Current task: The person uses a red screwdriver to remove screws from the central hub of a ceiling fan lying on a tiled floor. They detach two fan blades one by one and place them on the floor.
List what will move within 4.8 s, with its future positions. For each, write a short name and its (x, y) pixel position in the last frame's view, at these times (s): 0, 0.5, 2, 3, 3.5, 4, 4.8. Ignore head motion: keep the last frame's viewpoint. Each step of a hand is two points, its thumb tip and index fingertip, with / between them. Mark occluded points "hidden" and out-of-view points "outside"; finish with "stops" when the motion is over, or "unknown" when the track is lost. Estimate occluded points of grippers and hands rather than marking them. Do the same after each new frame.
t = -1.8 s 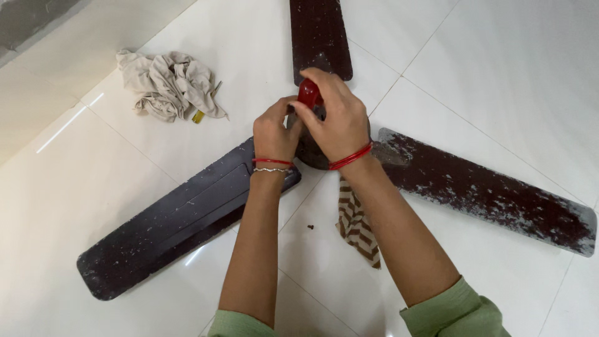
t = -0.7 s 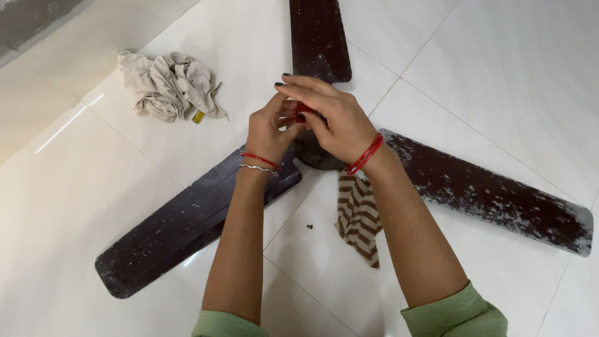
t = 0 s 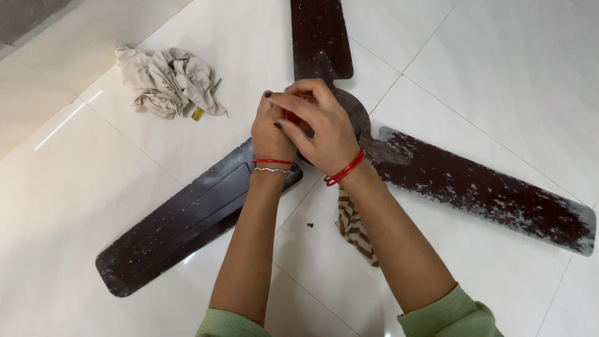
left hand: (301, 111)/(296, 92) (305, 125)/(303, 106) stops
right hand: (285, 122)/(275, 95) (301, 117)/(282, 88) (302, 110)/(287, 91) (304, 107)/(292, 93) stops

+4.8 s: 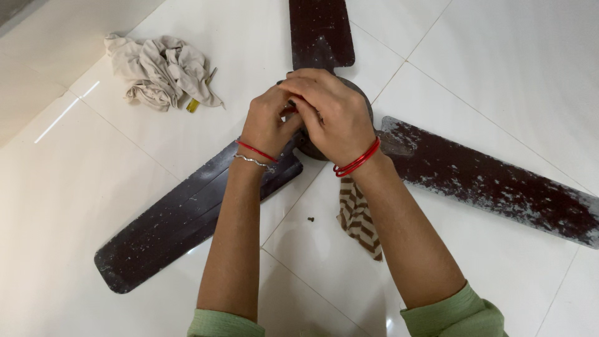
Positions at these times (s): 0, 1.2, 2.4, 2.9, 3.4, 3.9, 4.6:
red-handled screwdriver: (293, 105) (294, 103) (299, 98) (300, 110) (297, 103) (299, 104) (301, 94)
left hand: (301, 112)/(301, 94) (301, 111)/(294, 82) (296, 113)/(295, 84) (302, 116)/(303, 95) (298, 115)/(295, 90) (297, 118)/(291, 95) (299, 120)/(301, 86)
right hand: (297, 96)/(285, 80) (300, 95)/(286, 70) (300, 111)/(277, 79) (296, 125)/(274, 95) (293, 116)/(282, 78) (296, 115)/(282, 81) (293, 105)/(299, 54)

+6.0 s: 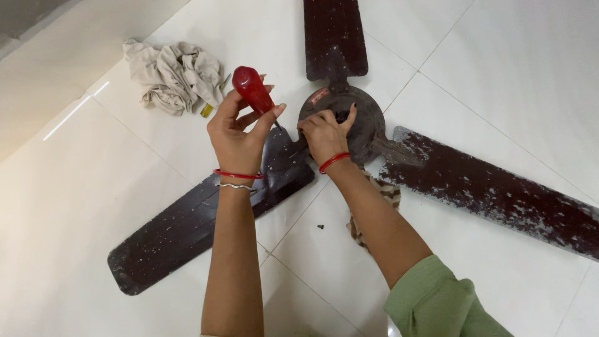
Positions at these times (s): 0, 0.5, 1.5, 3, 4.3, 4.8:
red-handled screwdriver: (258, 97) (290, 94) (379, 149) (277, 205) (306, 245) (306, 245)
dark brown fan blade: (201, 218) (201, 218) (216, 211) (207, 120) (214, 118) (214, 118)
ceiling fan hub with attached blades: (343, 124) (343, 124) (343, 124) (343, 124) (357, 127) (358, 130)
left hand: (280, 108)/(261, 81) (307, 108)/(290, 75) (294, 189)/(307, 190) (192, 167)/(187, 166) (334, 159)/(316, 137) (324, 126)/(298, 124)
right hand: (306, 130)/(300, 131) (326, 208)/(322, 209) (377, 132)/(372, 126) (267, 206)/(269, 201) (351, 159)/(377, 134) (346, 152)/(382, 128)

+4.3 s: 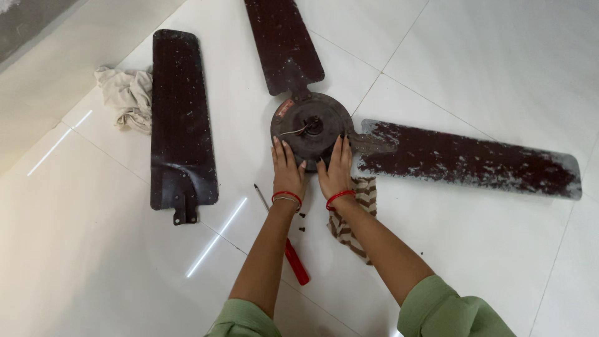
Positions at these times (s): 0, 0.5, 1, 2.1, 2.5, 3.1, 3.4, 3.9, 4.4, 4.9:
red-handled screwdriver: (287, 248) (287, 248) (287, 248) (287, 248) (287, 248) (287, 250) (286, 220) (342, 148) (338, 144) (336, 146)
ceiling fan hub with attached blades: (312, 131) (314, 134) (316, 133) (344, 166) (334, 161) (344, 172) stops
left hand: (304, 162)/(284, 143) (289, 131)/(266, 131) (286, 124)/(269, 131) (315, 177)/(320, 176) (316, 189)/(311, 191) (267, 171)/(270, 168) (269, 183)/(292, 159) (341, 172)/(336, 138) (338, 160)/(332, 134) (338, 161)/(333, 138)
right hand: (320, 161)/(342, 135) (315, 155)/(347, 128) (321, 158)/(347, 121) (360, 174)/(356, 134) (359, 144)/(352, 132) (293, 273)/(303, 262) (300, 223)/(304, 215) (344, 145)/(353, 135) (344, 147)/(343, 139) (341, 149)/(339, 136)

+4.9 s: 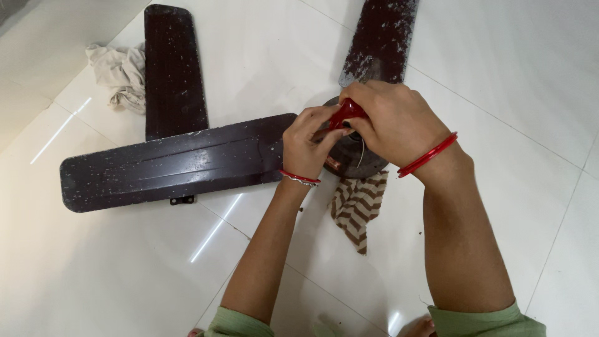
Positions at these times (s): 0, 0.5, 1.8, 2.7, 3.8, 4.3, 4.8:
red-handled screwdriver: (341, 116) (340, 117) (335, 109) (341, 122) (327, 113) (340, 111) (334, 108)
left hand: (342, 130)/(339, 106) (341, 129)/(336, 106) (340, 127)/(335, 98) (281, 178)/(298, 129) (343, 132)/(334, 94) (347, 129)/(336, 93) (340, 129)/(329, 90)
right hand: (349, 114)/(348, 101) (347, 115)/(346, 104) (332, 108)/(330, 89) (338, 128)/(320, 120) (345, 108)/(333, 89) (338, 108)/(321, 86) (345, 105)/(328, 86)

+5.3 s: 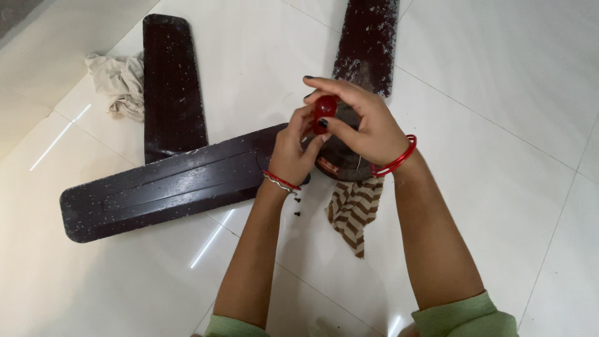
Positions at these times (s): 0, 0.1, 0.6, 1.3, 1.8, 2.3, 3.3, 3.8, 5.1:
red-handled screwdriver: (323, 115) (319, 122) (320, 122) (314, 121) (328, 123) (320, 116) (331, 111) (289, 112) (276, 111)
left hand: (330, 132)/(321, 99) (329, 138)/(309, 109) (326, 135)/(312, 110) (330, 139)/(318, 100) (330, 140)/(326, 102) (325, 137)/(320, 100) (329, 134)/(322, 106) (309, 120)/(288, 106) (295, 118)/(280, 105)
right hand: (331, 124)/(308, 90) (332, 131)/(306, 97) (334, 130)/(311, 107) (331, 122)/(310, 100) (328, 122)/(311, 98) (330, 107)/(317, 91) (335, 121)/(315, 85) (344, 93)/(338, 82) (308, 161)/(312, 159)

